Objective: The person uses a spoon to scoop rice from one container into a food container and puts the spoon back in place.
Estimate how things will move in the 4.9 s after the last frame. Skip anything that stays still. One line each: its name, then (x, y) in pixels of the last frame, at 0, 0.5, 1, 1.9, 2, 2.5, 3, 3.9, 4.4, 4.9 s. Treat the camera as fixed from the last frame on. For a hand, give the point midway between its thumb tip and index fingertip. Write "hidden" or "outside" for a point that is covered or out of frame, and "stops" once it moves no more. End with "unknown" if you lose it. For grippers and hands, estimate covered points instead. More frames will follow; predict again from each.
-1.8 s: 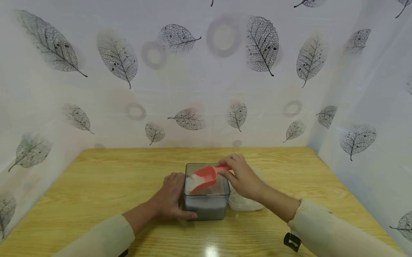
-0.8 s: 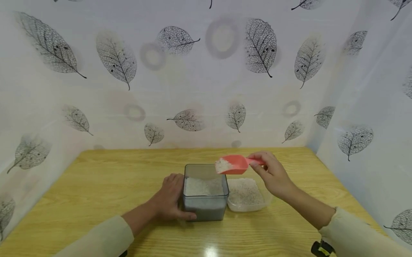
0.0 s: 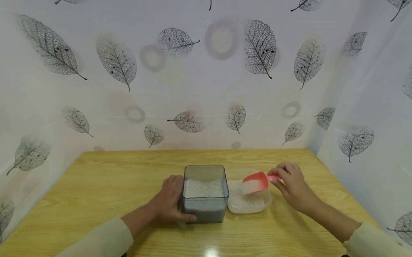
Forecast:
red plastic scoop: (259, 182) (261, 182) (257, 169) (212, 181) (208, 184) (204, 191) (205, 188) (216, 175) (227, 164) (244, 166)
right hand: (269, 178) (269, 180) (268, 167) (218, 172) (214, 178) (210, 192) (211, 188) (227, 176) (241, 165) (256, 168)

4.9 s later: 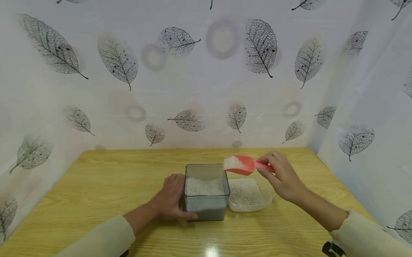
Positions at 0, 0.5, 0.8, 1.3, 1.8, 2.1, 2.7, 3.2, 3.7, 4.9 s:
red plastic scoop: (245, 165) (250, 172) (249, 176) (251, 175) (252, 169) (246, 161) (233, 160) (210, 177) (202, 183) (202, 184)
right hand: (256, 167) (260, 172) (258, 177) (259, 177) (262, 172) (258, 164) (244, 161) (217, 174) (209, 184) (210, 181)

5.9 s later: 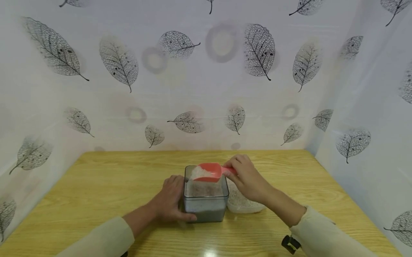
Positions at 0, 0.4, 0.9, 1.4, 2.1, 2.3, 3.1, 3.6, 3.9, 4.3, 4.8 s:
red plastic scoop: (212, 172) (223, 164) (249, 165) (266, 170) (271, 171) (270, 169) (242, 162) (216, 173) (213, 181) (208, 189) (208, 189)
right hand: (223, 172) (235, 165) (260, 166) (276, 172) (282, 172) (281, 170) (254, 161) (224, 168) (219, 171) (215, 187) (214, 189)

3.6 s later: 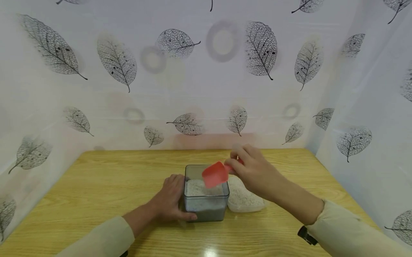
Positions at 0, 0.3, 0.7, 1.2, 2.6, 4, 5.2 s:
red plastic scoop: (218, 173) (214, 181) (209, 189) (209, 189) (204, 184) (247, 167) (256, 188)
right hand: (226, 169) (220, 171) (216, 187) (215, 189) (214, 181) (258, 167) (265, 185)

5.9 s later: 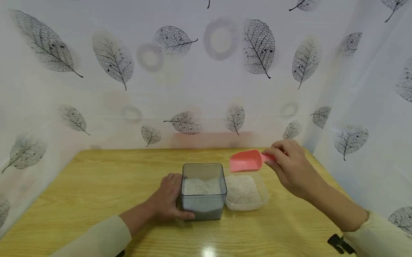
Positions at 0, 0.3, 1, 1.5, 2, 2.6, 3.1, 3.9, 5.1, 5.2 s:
red plastic scoop: (250, 161) (232, 162) (206, 182) (202, 186) (199, 184) (205, 176) (219, 168) (265, 176) (272, 179) (266, 177)
right hand: (264, 160) (246, 161) (214, 178) (208, 184) (207, 181) (217, 173) (231, 167) (276, 176) (282, 181) (277, 178)

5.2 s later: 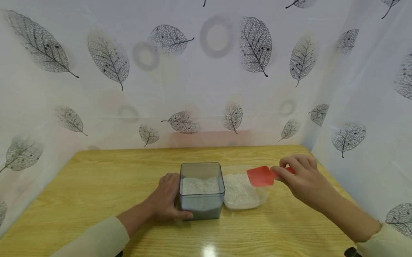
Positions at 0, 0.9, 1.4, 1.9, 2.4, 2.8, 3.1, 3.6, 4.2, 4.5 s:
red plastic scoop: (264, 176) (239, 168) (228, 152) (206, 179) (199, 185) (198, 186) (199, 183) (207, 174) (224, 165) (237, 165)
right hand: (275, 177) (246, 170) (239, 153) (213, 175) (206, 186) (205, 184) (209, 180) (220, 172) (237, 165) (250, 167)

